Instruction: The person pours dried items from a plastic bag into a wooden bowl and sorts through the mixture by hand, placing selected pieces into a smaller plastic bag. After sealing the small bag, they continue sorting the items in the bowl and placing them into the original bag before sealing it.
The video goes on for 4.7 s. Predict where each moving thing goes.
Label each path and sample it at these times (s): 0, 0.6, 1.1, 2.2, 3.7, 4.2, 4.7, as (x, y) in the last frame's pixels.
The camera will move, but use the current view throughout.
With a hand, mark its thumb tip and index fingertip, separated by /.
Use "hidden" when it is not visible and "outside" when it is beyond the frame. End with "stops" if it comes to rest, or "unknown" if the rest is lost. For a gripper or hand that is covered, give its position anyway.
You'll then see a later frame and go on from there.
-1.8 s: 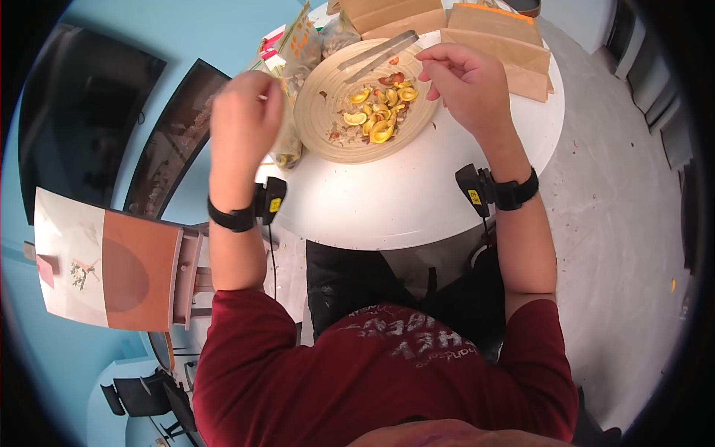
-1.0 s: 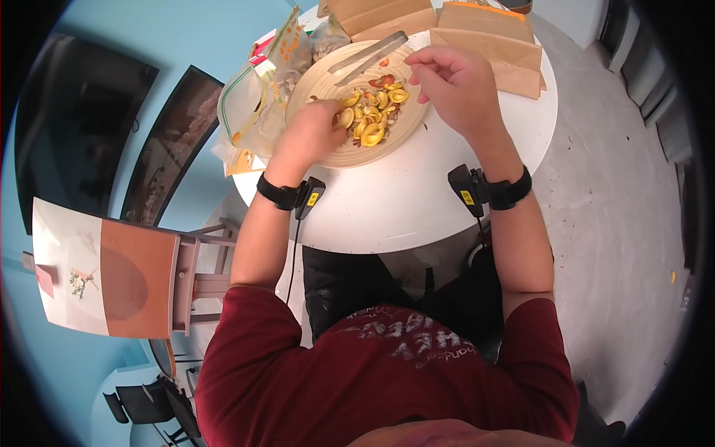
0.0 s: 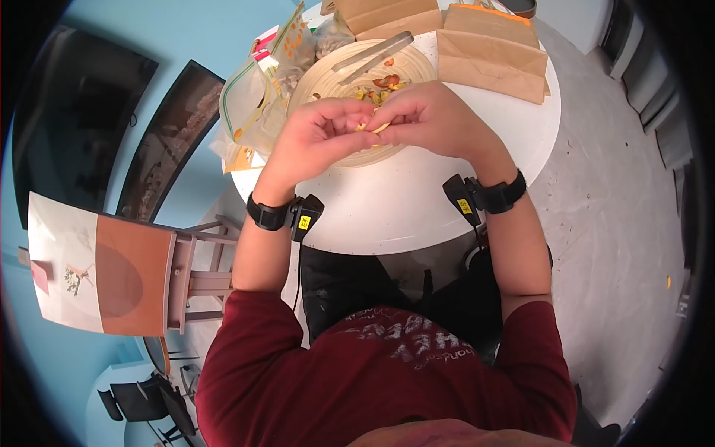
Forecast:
pale dried lemon slice: (375, 127) (409, 80) (413, 77) (409, 82) stops
left hand: (367, 134)/(372, 106) (350, 121)/(348, 107) (349, 108)/(352, 103) (294, 114)/(293, 96) (239, 96)/(240, 89) (365, 135)/(360, 124) (358, 126)/(369, 111)
right hand: (385, 135)/(373, 127) (400, 89)/(402, 86) (403, 83)/(405, 81) (401, 90)/(402, 86) (404, 92)/(406, 89) stops

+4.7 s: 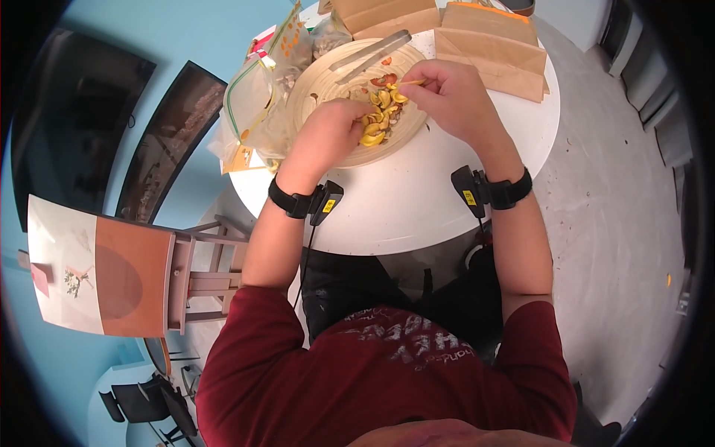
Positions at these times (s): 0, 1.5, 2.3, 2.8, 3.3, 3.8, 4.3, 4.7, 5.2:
yellow dried lemon slice: hidden (346, 92) (270, 62) hidden hidden hidden hidden hidden hidden
left hand: (358, 124)/(369, 109) (347, 100)/(340, 90) (279, 71)/(265, 60) (313, 112)/(310, 98) (345, 128)/(350, 118) (341, 122)/(343, 116) (344, 133)/(341, 127) (345, 119)/(343, 115) (253, 97)/(245, 91)

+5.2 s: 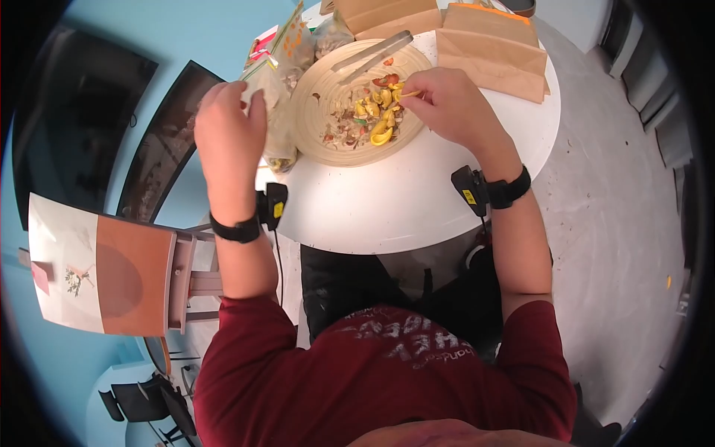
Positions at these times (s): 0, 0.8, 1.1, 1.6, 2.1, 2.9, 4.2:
round dried lemon slice: hidden (373, 114) (367, 107) (304, 65) hidden hidden hidden
left hand: (259, 95)/(251, 89) (362, 116)/(372, 108) (361, 112)/(362, 105) (303, 77)/(297, 59) (250, 88)/(246, 75) (377, 138)/(377, 124) (299, 103)/(291, 100)

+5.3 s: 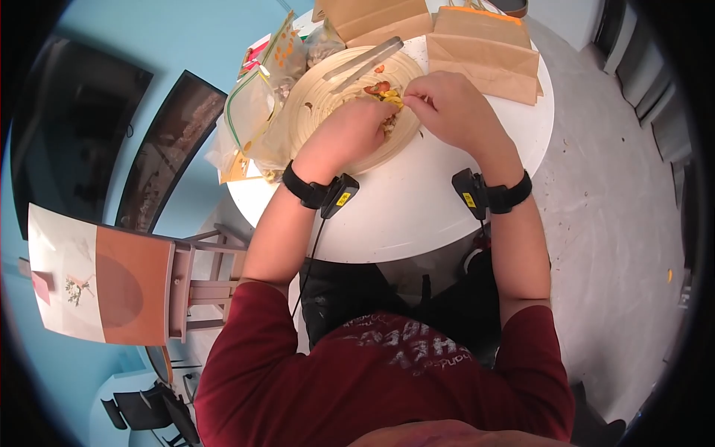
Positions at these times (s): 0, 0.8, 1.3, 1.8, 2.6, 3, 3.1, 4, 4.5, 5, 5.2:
yellow dried lemon slice: hidden (369, 114) (261, 80) hidden hidden hidden hidden hidden hidden hidden hidden
left hand: (377, 127)/(393, 112) (364, 118)/(371, 109) (253, 83)/(256, 72) (316, 129)/(316, 121) (333, 111)/(332, 115) (333, 125)/(331, 121) (334, 126)/(333, 122) (241, 109)/(236, 109) (369, 118)/(369, 106) (371, 113)/(372, 109) (364, 113)/(365, 109)
right hand: (411, 99)/(415, 97) (411, 98)/(417, 96) (408, 100)/(417, 103) (407, 101)/(413, 103) (398, 97)/(398, 95) (398, 95)/(399, 94) (398, 95)/(399, 93) (399, 99)/(399, 97) (384, 109)/(381, 108) (384, 111)/(385, 111) (384, 109)/(388, 111)

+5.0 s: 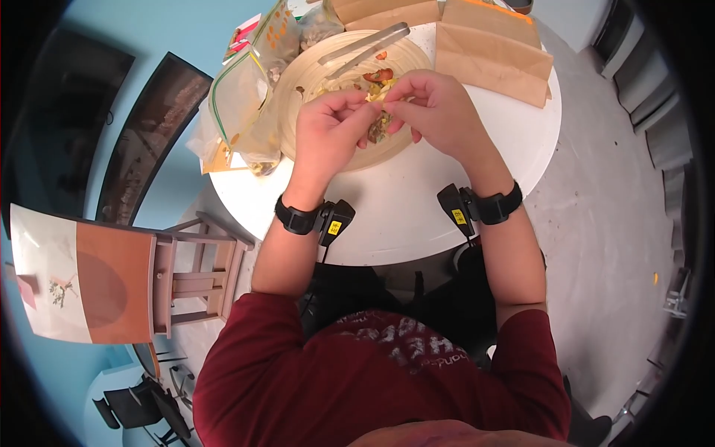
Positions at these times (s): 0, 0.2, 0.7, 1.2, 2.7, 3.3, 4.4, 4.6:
left hand: (374, 106)/(374, 102) (366, 105)/(366, 100) (361, 105)/(362, 96) (368, 112)/(368, 100) (372, 110)/(383, 104) (378, 112)/(389, 113) stops
right hand: (388, 105)/(389, 105) (389, 103)/(392, 105) (389, 92)/(392, 89) (388, 95)/(386, 97) (386, 102)/(382, 101) stops

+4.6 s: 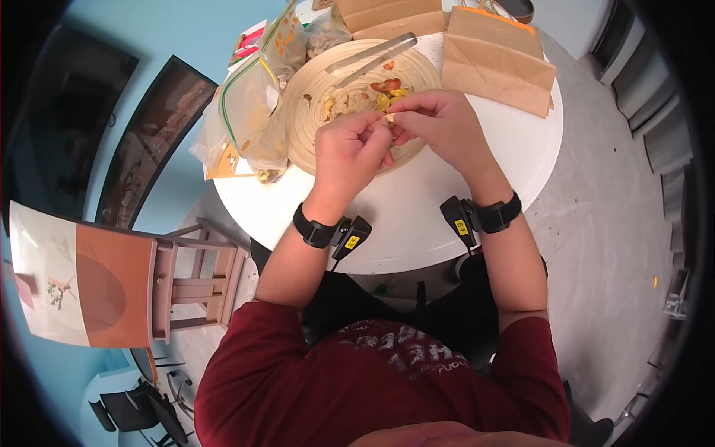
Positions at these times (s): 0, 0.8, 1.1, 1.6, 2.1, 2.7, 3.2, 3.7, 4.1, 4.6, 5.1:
pale dried lemon slice: (390, 118) (253, 69) hidden hidden hidden hidden hidden hidden hidden hidden hidden
left hand: (382, 124)/(393, 125) (245, 81)/(237, 70) (253, 88)/(244, 83) (396, 110)/(402, 96) (402, 110)/(408, 94) (402, 104)/(404, 97) (367, 96)/(371, 86) (243, 93)/(245, 78) (304, 123)/(304, 113) (336, 148)/(339, 140) (215, 139)/(213, 129)
right hand: (399, 117)/(393, 114) (427, 75)/(418, 81) (452, 60)/(441, 67) (498, 59)/(484, 62) (505, 73)/(495, 77) (506, 77)/(496, 86) (485, 73)/(476, 77) (459, 75)/(451, 80) (450, 76)/(444, 81) (431, 87)/(429, 91) (424, 91)/(421, 93)

